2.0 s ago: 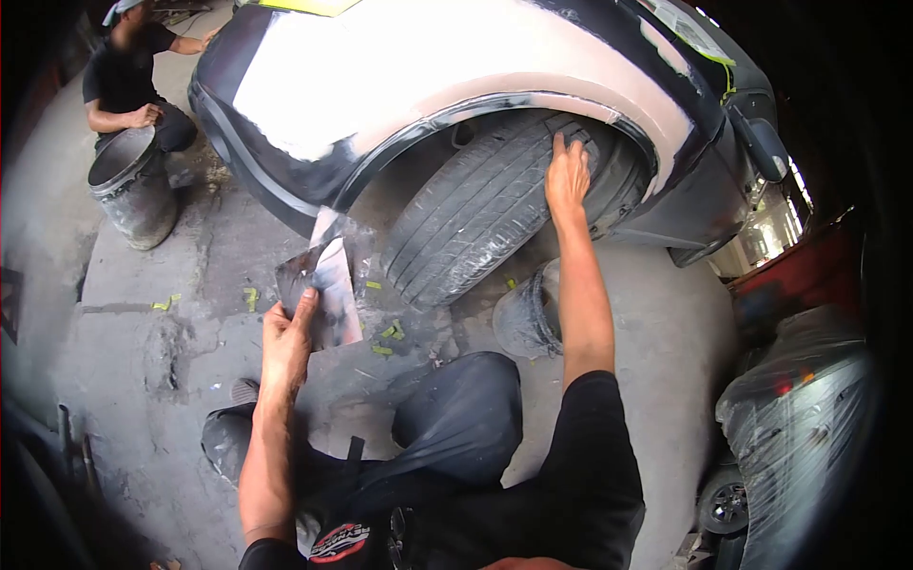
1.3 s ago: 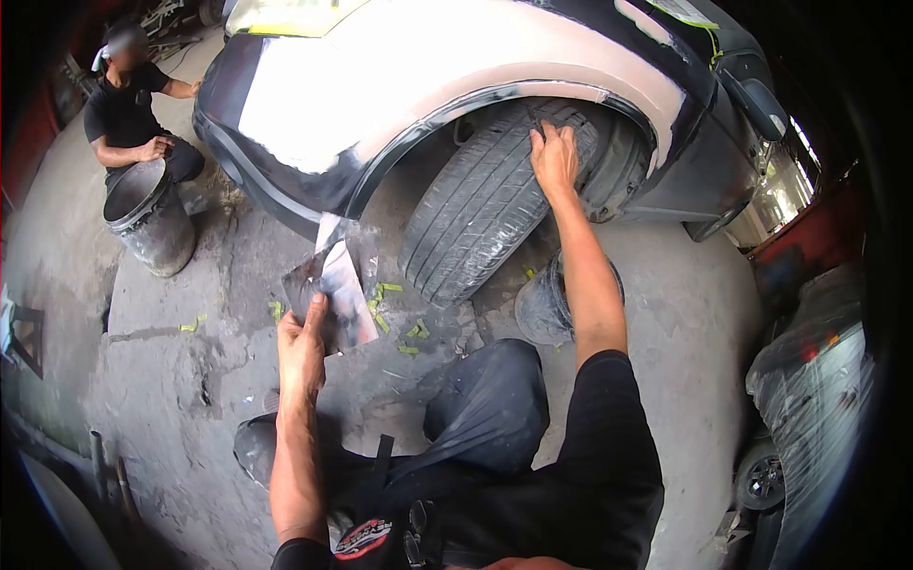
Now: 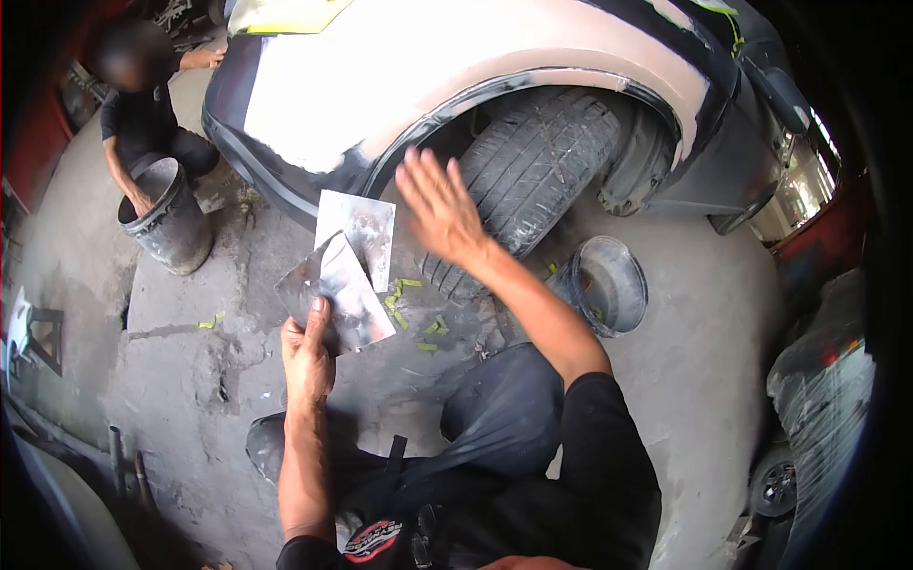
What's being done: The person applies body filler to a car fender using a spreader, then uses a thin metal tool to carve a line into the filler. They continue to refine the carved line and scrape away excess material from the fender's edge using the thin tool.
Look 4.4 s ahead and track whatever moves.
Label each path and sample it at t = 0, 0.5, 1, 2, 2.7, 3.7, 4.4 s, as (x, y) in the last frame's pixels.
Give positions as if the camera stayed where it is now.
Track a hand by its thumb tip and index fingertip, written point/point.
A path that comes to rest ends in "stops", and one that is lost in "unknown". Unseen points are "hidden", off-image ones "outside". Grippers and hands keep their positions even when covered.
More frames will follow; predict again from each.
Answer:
metal filler spreader with dark smudges: (335, 296) (333, 295) (317, 304) (273, 307) (317, 283) (443, 314) (441, 316)
metal filler spreader with pale smears: (358, 234) (354, 233) (371, 254) (272, 248) (324, 227) (448, 301) (445, 302)
thin metal blade: hidden hidden (395, 384) (349, 308) (326, 229) (417, 154) (389, 134)
left hand: (328, 305)/(336, 315) (327, 313)/(328, 306) (305, 303)/(310, 306) (250, 307)/(262, 301) (306, 285)/(323, 290) (439, 329)/(437, 334) (431, 340)/(428, 340)
right hand: (405, 219)/(401, 169) (416, 272)/(415, 252) (393, 300)/(399, 301) (374, 333)/(371, 321) (418, 244)/(417, 212) (468, 174)/(464, 155) (458, 150)/(443, 126)

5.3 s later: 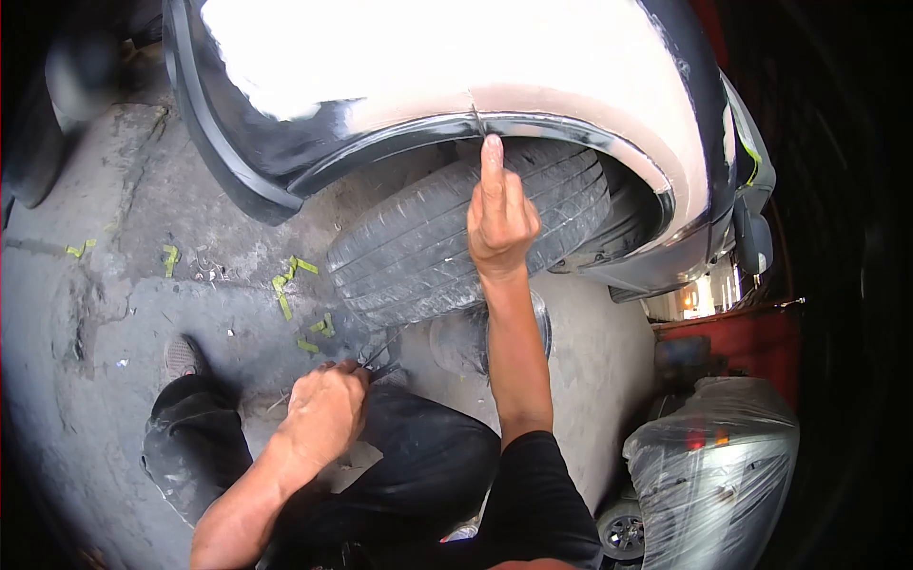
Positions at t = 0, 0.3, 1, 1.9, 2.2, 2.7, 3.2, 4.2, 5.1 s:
metal filler spreader with pale smears: (379, 352) (379, 354) (386, 357) (391, 357) (392, 357) (395, 354) (399, 353) (396, 360) (394, 362)
thin metal blade: (481, 125) (482, 127) (478, 119) (482, 128) (481, 126) (474, 109) (473, 104) (467, 70) (455, 19)
right hand: (493, 171)/(492, 138) (492, 173)/(495, 140) (492, 172)/(492, 138) (493, 171)/(498, 139) (489, 165)/(494, 131) (488, 166)/(491, 129) (487, 165)/(491, 127) (469, 151)/(483, 90) (463, 95)/(480, 40)

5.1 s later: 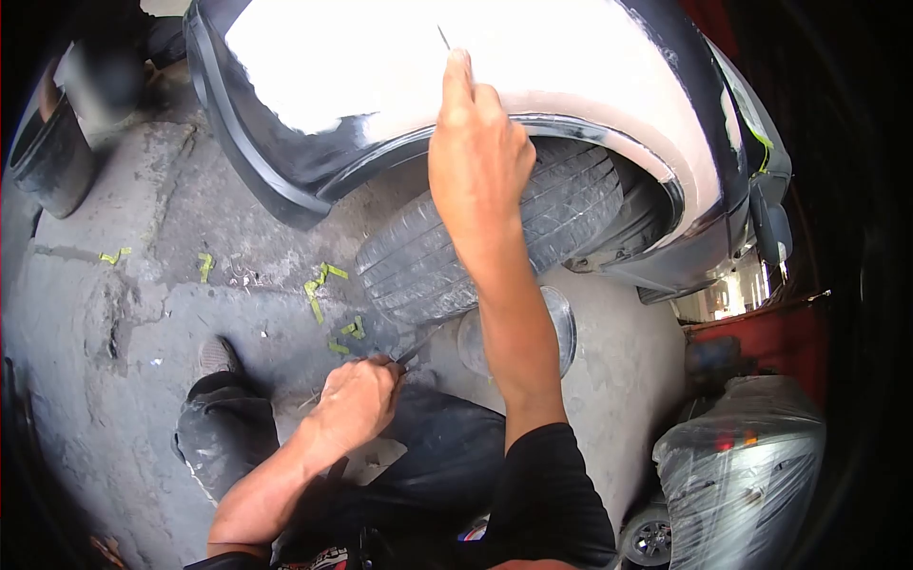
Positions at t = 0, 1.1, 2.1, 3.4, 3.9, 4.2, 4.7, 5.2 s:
thin metal blade: (445, 40) (467, 109) (480, 131) (505, 164) (596, 156) (593, 157) (595, 166) (597, 174)
left hand: (392, 390)/(382, 389) (380, 387)/(373, 384) (380, 381)/(371, 381) (382, 386)/(375, 382) (380, 373)/(368, 367) (381, 377)/(367, 367) (384, 381)/(370, 374) (371, 380)/(358, 375)
right hand: (459, 105)/(468, 56) (490, 168)/(489, 124) (498, 178)/(500, 140) (520, 224)/(526, 186) (598, 162)/(602, 146) (598, 171)/(608, 163) (582, 43)/(634, 15) (311, 142)/(315, 75)

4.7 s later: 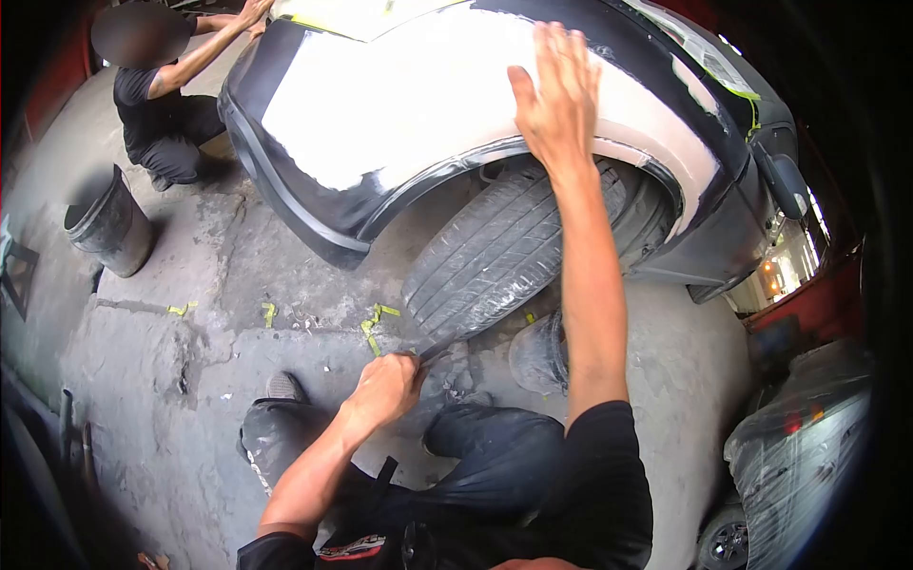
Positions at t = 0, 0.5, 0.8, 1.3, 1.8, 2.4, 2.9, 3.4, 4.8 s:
metal filler spreader with dark smudges: (432, 355) (426, 358) (418, 360) (430, 361) (459, 376) (448, 355) (454, 341) (474, 340) (402, 320)
metal filler spreader with pale smears: (442, 345) (435, 347) (429, 347) (442, 353) (472, 365) (479, 341) (519, 316) (540, 327) (689, 225)
left hand: (421, 375)/(409, 372) (412, 378)/(402, 376) (402, 378)/(394, 372) (416, 370)/(409, 359) (453, 380)/(439, 379) (439, 364)/(421, 364) (449, 334)/(451, 329) (472, 328)/(471, 329) (401, 313)/(382, 323)
right hand: (501, 77)/(533, 36) (341, 194)/(335, 147) (608, 79)/(638, 76) (383, 378)/(351, 305) outside (506, 321)/(511, 338) (555, 324)/(508, 335) (559, 325)/(525, 333) (690, 232)/(670, 219)

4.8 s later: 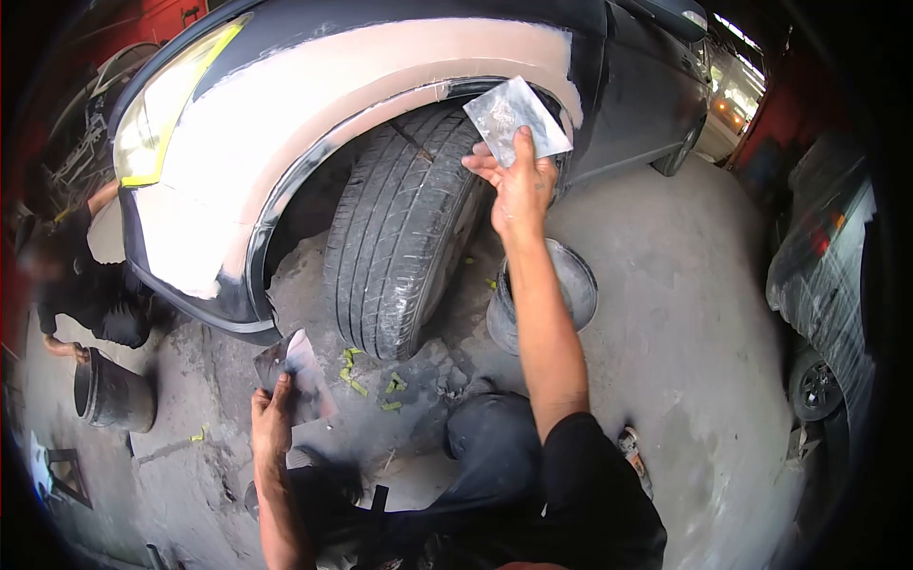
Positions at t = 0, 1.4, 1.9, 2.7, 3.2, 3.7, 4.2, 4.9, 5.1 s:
metal filler spreader with dark smudges: (295, 379) (285, 392) (278, 397) (283, 394) (271, 396) (249, 383) (249, 392) (357, 382) (448, 412)
metal filler spreader with pale smears: (516, 121) (398, 124) (466, 134) (394, 133) (303, 220) (292, 357) (399, 328) (481, 316) (468, 327)
left hand: (287, 375)/(284, 388) (274, 388)/(275, 403) (268, 394)/(272, 401) (269, 389)/(270, 406) (260, 392)/(263, 401) (228, 389)/(239, 376) (232, 394)/(244, 381) (342, 382)/(366, 374) (434, 413)/(451, 396)
right hand: (520, 127)/(491, 130) (364, 142)/(339, 159) (443, 136)/(421, 143) (364, 151)/(346, 161) (281, 239)/(272, 241) (305, 386)/(302, 381) (395, 353)/(391, 349) (465, 335)/(457, 336) (457, 349)/(436, 361)

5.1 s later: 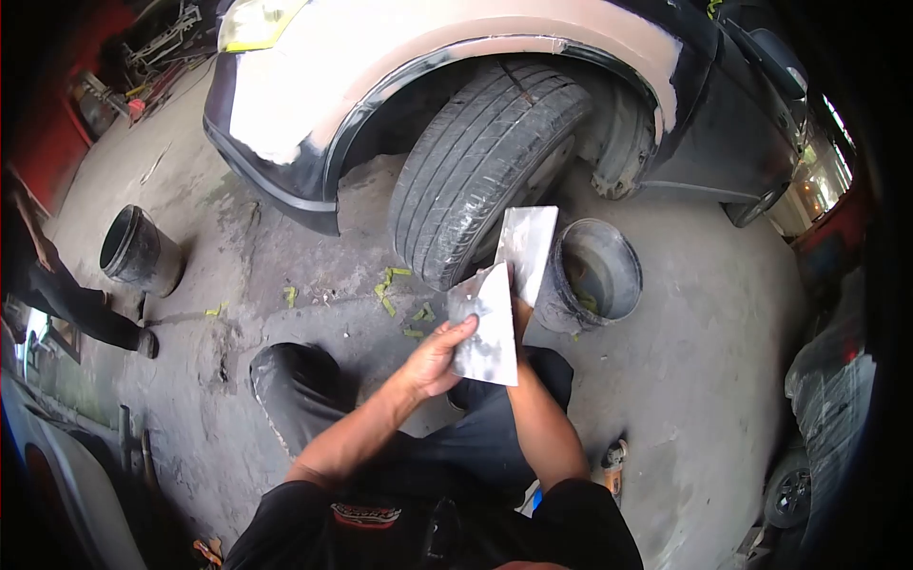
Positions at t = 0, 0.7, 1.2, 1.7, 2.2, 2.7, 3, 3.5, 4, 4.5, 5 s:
metal filler spreader with dark smudges: (482, 325) (374, 319) (362, 323) (357, 323) (359, 322) (354, 324) (357, 322) (360, 320) (357, 327) (354, 322) (352, 317)
metal filler spreader with pale smears: (526, 251) (492, 194) (422, 94) (417, 93) (394, 96) (381, 106) (369, 113) (403, 103) (384, 101) (360, 122) (425, 97)
left hand: (471, 318)/(489, 313) (371, 319)/(353, 319) (358, 320)/(347, 321) (355, 322)/(346, 321) (358, 325)/(351, 325) (352, 323)/(342, 329) (354, 318)/(354, 321) (353, 326)/(350, 325) (351, 324)/(347, 323) (353, 322)/(353, 320) (352, 319)/(342, 319)
right hand: (510, 267)/(486, 275) (477, 202)/(458, 202) (402, 94)/(384, 99) (389, 95)/(393, 93) (362, 97)/(339, 115) (345, 112)/(333, 131) (335, 122)/(331, 133) (364, 108)/(347, 123) (346, 102)/(329, 120) (323, 132)/(321, 147) (419, 115)/(424, 89)

